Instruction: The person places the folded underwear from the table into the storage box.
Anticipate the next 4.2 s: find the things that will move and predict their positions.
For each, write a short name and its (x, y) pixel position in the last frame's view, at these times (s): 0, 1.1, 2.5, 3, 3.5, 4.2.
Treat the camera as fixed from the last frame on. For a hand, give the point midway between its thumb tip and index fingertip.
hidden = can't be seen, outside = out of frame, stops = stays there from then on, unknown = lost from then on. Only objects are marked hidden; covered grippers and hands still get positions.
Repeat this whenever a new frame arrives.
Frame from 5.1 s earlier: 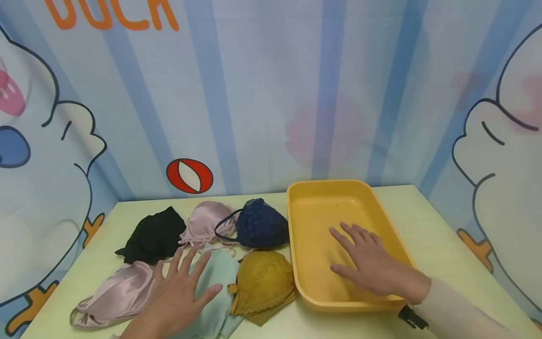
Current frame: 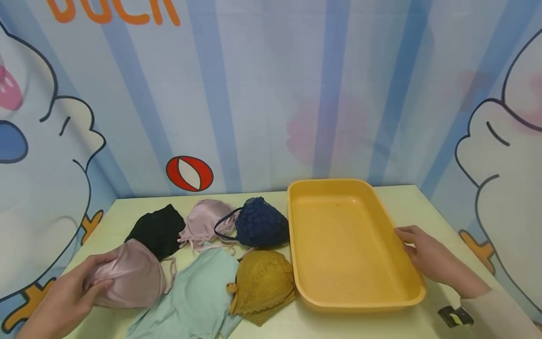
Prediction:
pink satin bra: (128, 277) (163, 241) (262, 195) (319, 181) (385, 223) (342, 255)
left hand: (131, 261) (155, 240) (245, 199) (304, 184) (369, 218) (340, 241)

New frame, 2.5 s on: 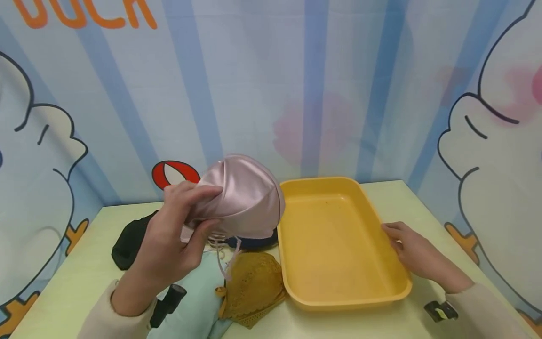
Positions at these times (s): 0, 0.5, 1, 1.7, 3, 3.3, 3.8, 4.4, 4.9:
pink satin bra: (240, 198) (297, 182) (367, 220) (330, 254) (333, 270) stops
left hand: (222, 203) (282, 186) (350, 217) (327, 239) (297, 248) (278, 240) (242, 242) (216, 249) (193, 262)

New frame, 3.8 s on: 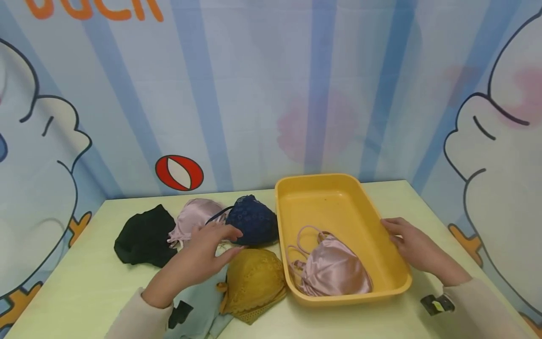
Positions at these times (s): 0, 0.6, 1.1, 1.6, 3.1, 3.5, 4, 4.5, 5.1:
mint green bra: (200, 303) (200, 303) (200, 303) (200, 303) (194, 273) (201, 253) (217, 232) (239, 218) (282, 199)
left hand: (244, 239) (218, 245) (194, 258) (193, 268) (197, 249) (195, 230) (206, 211) (228, 195) (269, 176)

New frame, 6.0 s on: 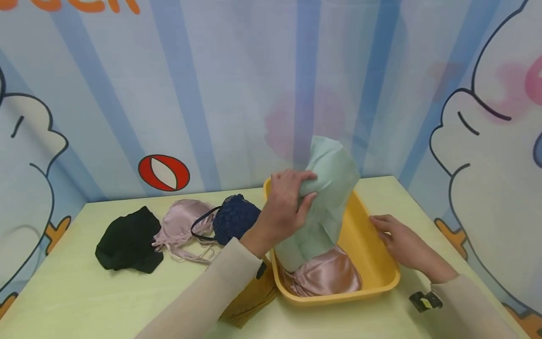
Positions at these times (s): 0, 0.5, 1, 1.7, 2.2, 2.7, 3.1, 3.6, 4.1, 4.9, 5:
mint green bra: (324, 200) (334, 246) (332, 262) (323, 263) stops
mustard yellow lace bra: (252, 299) (252, 299) (252, 299) (252, 299) (252, 299) (252, 299) (252, 299) (241, 290) (240, 285) (226, 262) (224, 259)
left hand: (312, 184) (324, 229) (314, 249) (294, 237) (258, 240) (236, 252) (235, 256) (240, 260) (237, 258) (220, 246) (218, 243)

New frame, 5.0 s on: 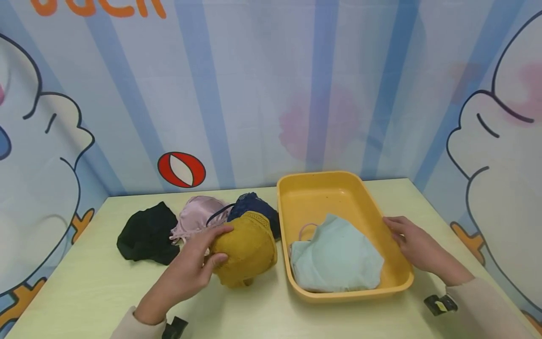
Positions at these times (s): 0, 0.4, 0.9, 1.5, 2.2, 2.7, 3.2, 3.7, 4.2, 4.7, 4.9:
mustard yellow lace bra: (245, 249) (244, 235) (256, 215) (306, 199) (343, 232) (343, 254) stops
left hand: (233, 238) (231, 226) (238, 209) (282, 197) (328, 222) (325, 238) (315, 236) (286, 227) (250, 220) (200, 218) (187, 218)

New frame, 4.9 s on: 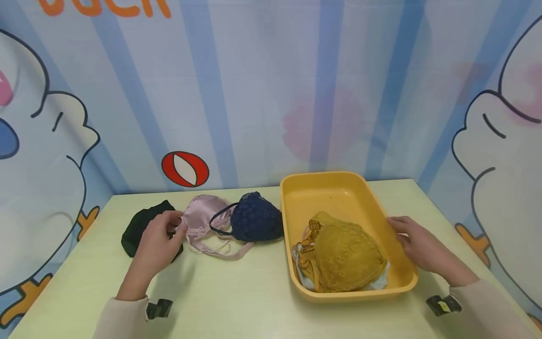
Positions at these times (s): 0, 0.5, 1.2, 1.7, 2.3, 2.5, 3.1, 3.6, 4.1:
black bra: (140, 227) (140, 227) (159, 229) (160, 229) (155, 228) (153, 222) (158, 196) (196, 174) (251, 163)
left hand: (190, 216) (153, 219) (147, 223) (150, 223) (145, 208) (143, 201) (140, 178) (170, 156) (220, 149)

